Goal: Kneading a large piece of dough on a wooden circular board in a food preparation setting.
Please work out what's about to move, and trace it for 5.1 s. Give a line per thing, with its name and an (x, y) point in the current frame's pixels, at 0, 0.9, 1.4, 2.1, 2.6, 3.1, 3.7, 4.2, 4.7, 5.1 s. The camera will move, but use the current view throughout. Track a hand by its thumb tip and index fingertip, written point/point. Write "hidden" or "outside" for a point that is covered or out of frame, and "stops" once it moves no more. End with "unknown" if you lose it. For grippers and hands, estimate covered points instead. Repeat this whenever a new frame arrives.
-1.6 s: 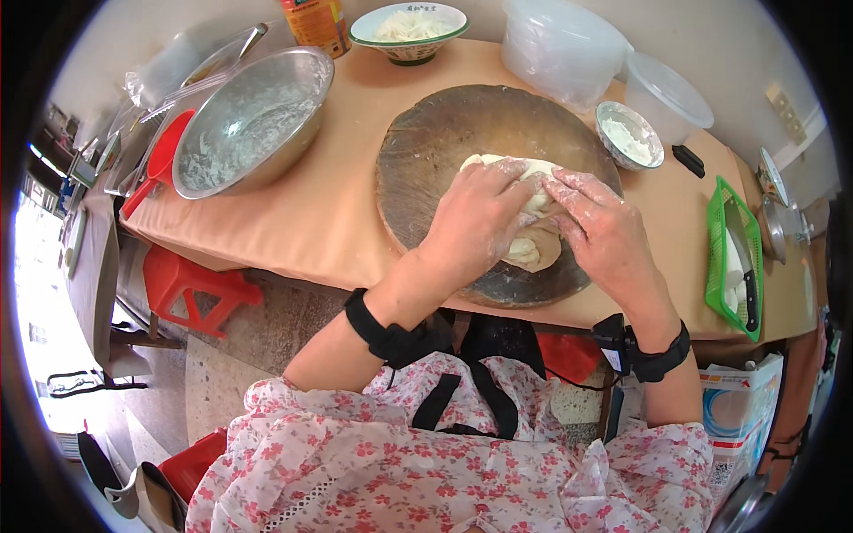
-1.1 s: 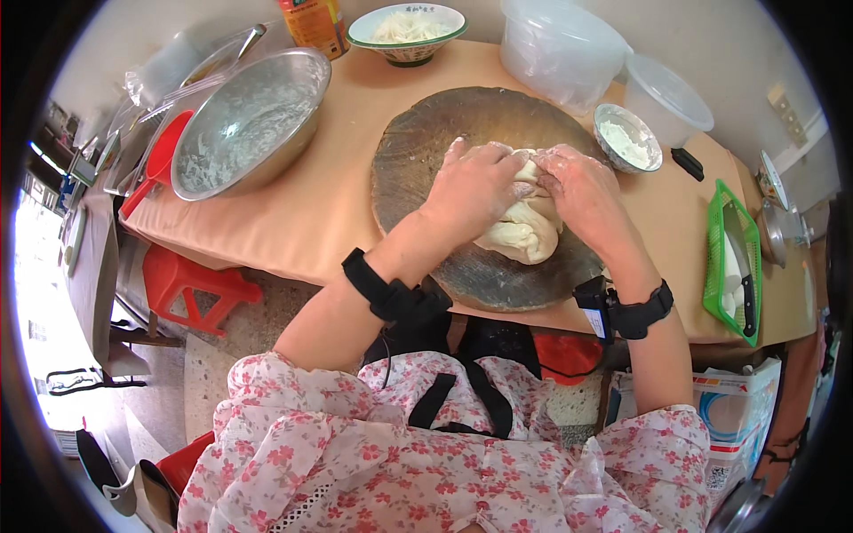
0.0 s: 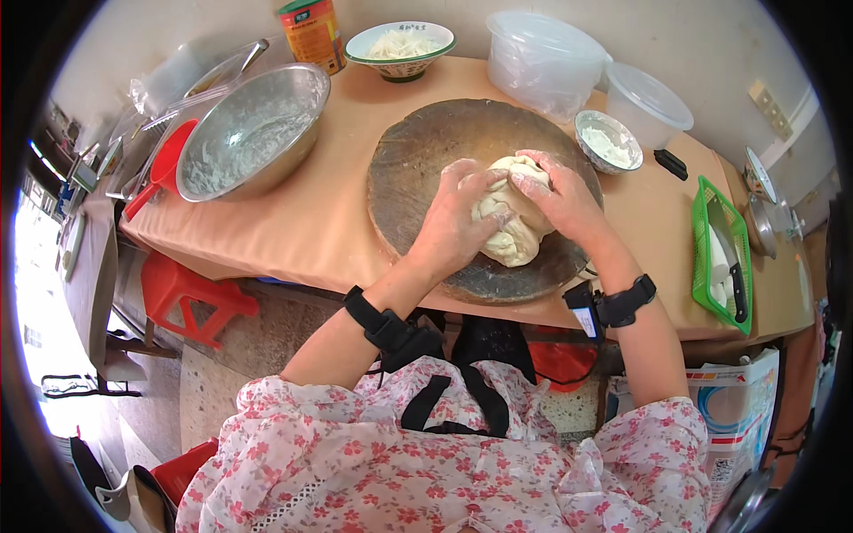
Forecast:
large piece of white dough: (510, 211) (497, 232) stops
left hand: (498, 217)/(499, 175) (475, 220)/(487, 197) (473, 215)/(489, 196) (479, 213)/(489, 189) stops
right hand: (516, 183)/(515, 158) (518, 217)/(512, 189) (534, 213)/(524, 197) (540, 215)/(530, 198) (544, 217)/(533, 198) unknown

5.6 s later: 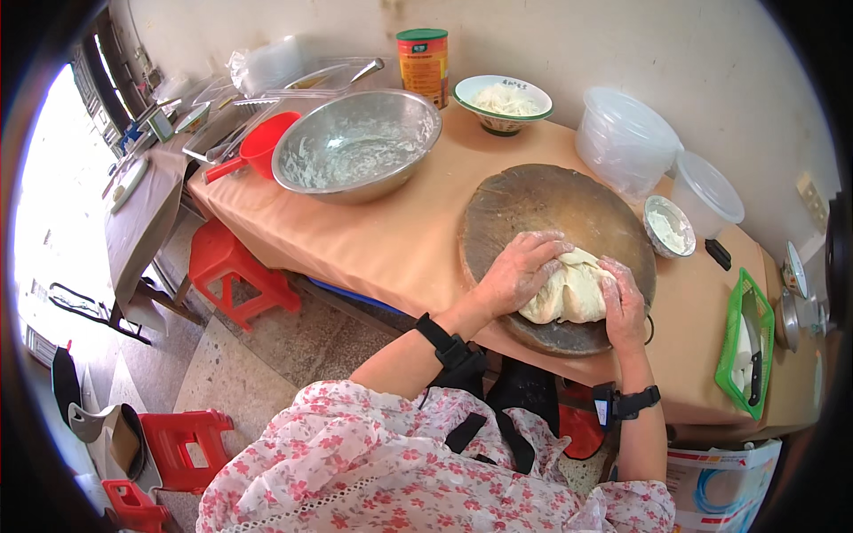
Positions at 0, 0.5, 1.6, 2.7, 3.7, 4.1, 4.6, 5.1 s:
large piece of white dough: (565, 286) (565, 286) (567, 289) (560, 285) (554, 280) (549, 276) (568, 281) (575, 273)
right hand: (607, 281)/(601, 268) (607, 280)/(602, 264) (606, 285)/(603, 269) (569, 244)/(581, 250) (558, 283)/(570, 275) (561, 248)/(571, 251) (588, 213)/(592, 227) (588, 212)/(589, 237)

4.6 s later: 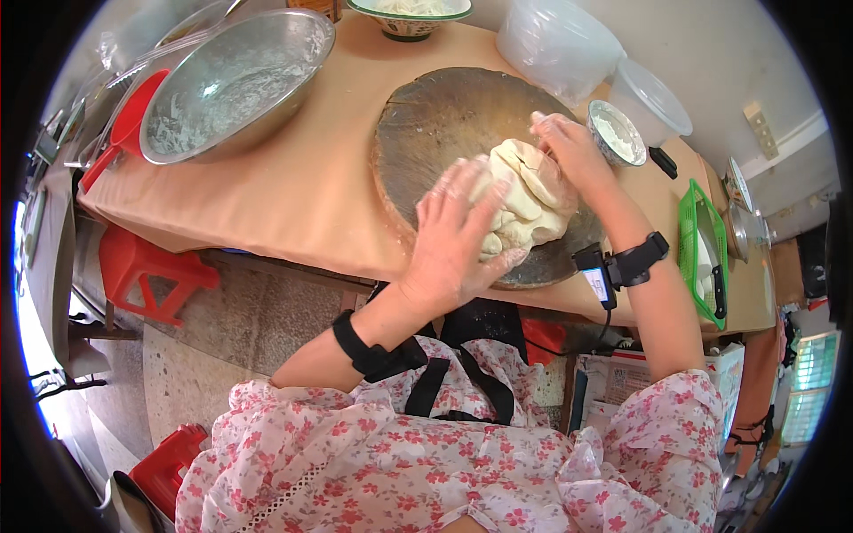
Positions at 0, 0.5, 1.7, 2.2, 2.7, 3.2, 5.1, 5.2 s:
large piece of white dough: (517, 200) (527, 191) (514, 190) (520, 202) (514, 228) (502, 192) (508, 183) (503, 175)
left hand: (513, 248)/(507, 175) (504, 252)/(495, 166) (515, 183)/(500, 115) (548, 177)/(536, 159) (523, 260)/(519, 205) (519, 151)/(516, 138) (519, 135)/(502, 137) (517, 123)/(498, 128)
right hand: (532, 120)/(533, 134) (539, 119)/(537, 147) (534, 149)/(534, 136) (553, 173)/(547, 150) (506, 278)/(517, 238) (524, 165)/(520, 142) (534, 141)/(525, 142) (528, 131)/(523, 139)

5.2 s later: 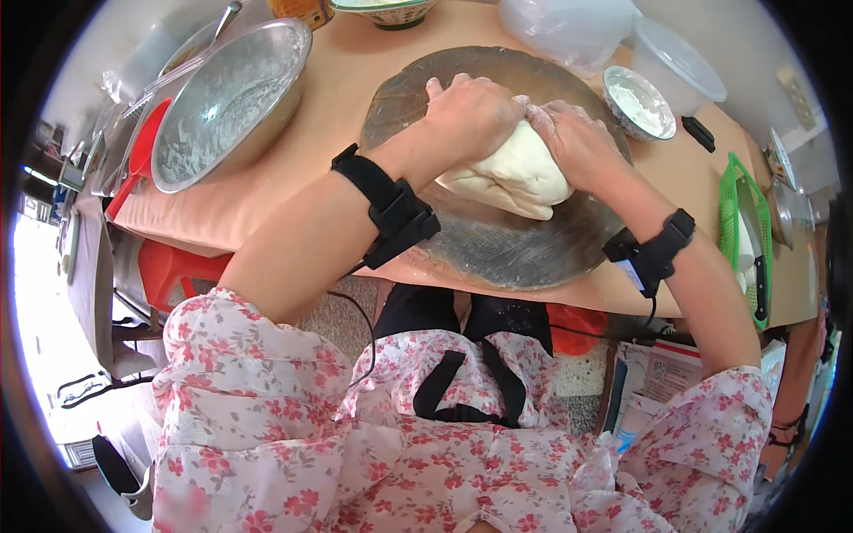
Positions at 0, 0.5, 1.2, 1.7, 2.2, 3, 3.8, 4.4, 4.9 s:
large piece of white dough: (510, 163) (504, 218) (570, 132) (558, 112) (565, 133) (553, 209) (555, 146) (542, 217) (516, 165)
left hand: (518, 105)/(503, 112) (506, 216)/(508, 160) (587, 144)/(573, 95) (574, 81)/(557, 69) (569, 129)/(561, 90) (548, 248)/(580, 156) (568, 170)/(558, 110) (507, 256)/(522, 166) (484, 192)/(526, 129)
right hand: (529, 113)/(531, 121) (524, 221)/(532, 167) (596, 137)/(591, 104) (579, 81)/(567, 69) (584, 134)/(580, 98) (556, 245)/(582, 172) (567, 117)/(564, 100) (571, 234)/(591, 178) (558, 176)/(559, 123)

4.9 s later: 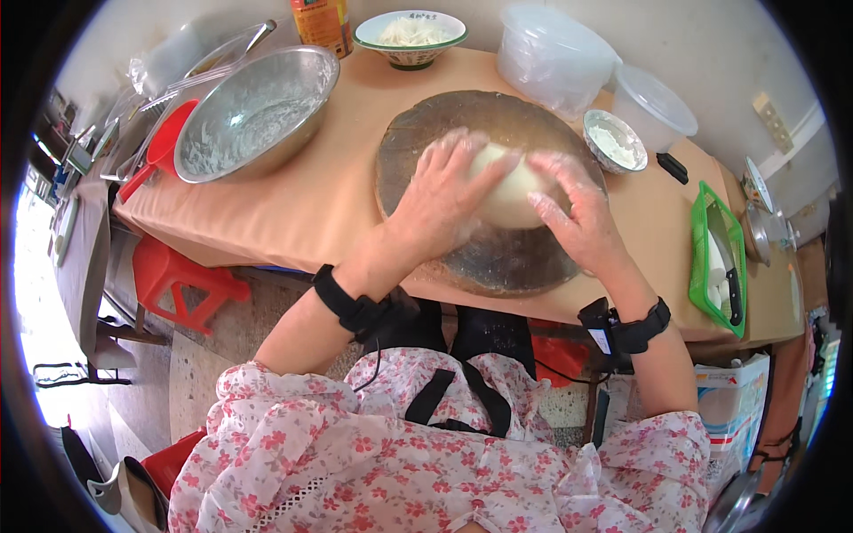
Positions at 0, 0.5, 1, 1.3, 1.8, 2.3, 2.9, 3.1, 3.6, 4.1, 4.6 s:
large piece of white dough: (507, 187) (497, 215) (494, 221) (502, 189) (509, 210) (518, 187) (517, 209) (512, 236) (512, 223) (511, 182) (503, 207)
left hand: (477, 212)/(516, 157) (502, 248)/(506, 172) (496, 273)/(497, 195) (513, 208)/(494, 160) (508, 253)/(503, 188) (499, 235)/(537, 187) (534, 238)/(539, 143) (522, 279)/(550, 204) (515, 256)/(522, 178) (522, 159)/(504, 138) (498, 249)/(501, 191)
right hand: (541, 194)/(543, 151) (513, 226)/(515, 177) (501, 272)/(508, 210) (512, 181)/(509, 151) (541, 174)/(525, 171) (541, 162)/(533, 131) (514, 182)/(511, 164) (514, 257)/(517, 207) (508, 243)/(512, 187) (515, 127)/(502, 139) (523, 192)/(518, 156)

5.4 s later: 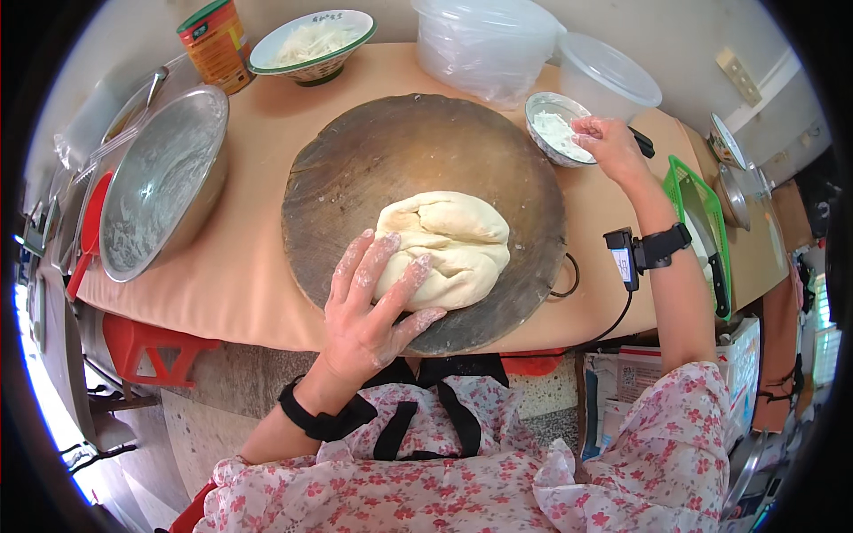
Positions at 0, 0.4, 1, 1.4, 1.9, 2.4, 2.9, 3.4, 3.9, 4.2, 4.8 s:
left hand: (431, 314)/(418, 263) (429, 321)/(414, 269) (430, 319)/(416, 270) (424, 315)/(429, 276) (423, 312)/(438, 282) (426, 312)/(446, 282) (430, 310)/(445, 279) (430, 311)/(438, 277) (430, 311)/(436, 275) (432, 309)/(434, 269) (435, 306)/(409, 252)
right hand: (574, 137)/(573, 124) (557, 149)/(545, 138) (566, 138)/(560, 133) (569, 125)/(564, 118) (485, 186)/(472, 175) (448, 228)/(437, 219) (457, 221)/(449, 213) (457, 211)/(443, 203) (465, 213)/(443, 206) (461, 217)/(444, 205) (471, 210)/(451, 204)

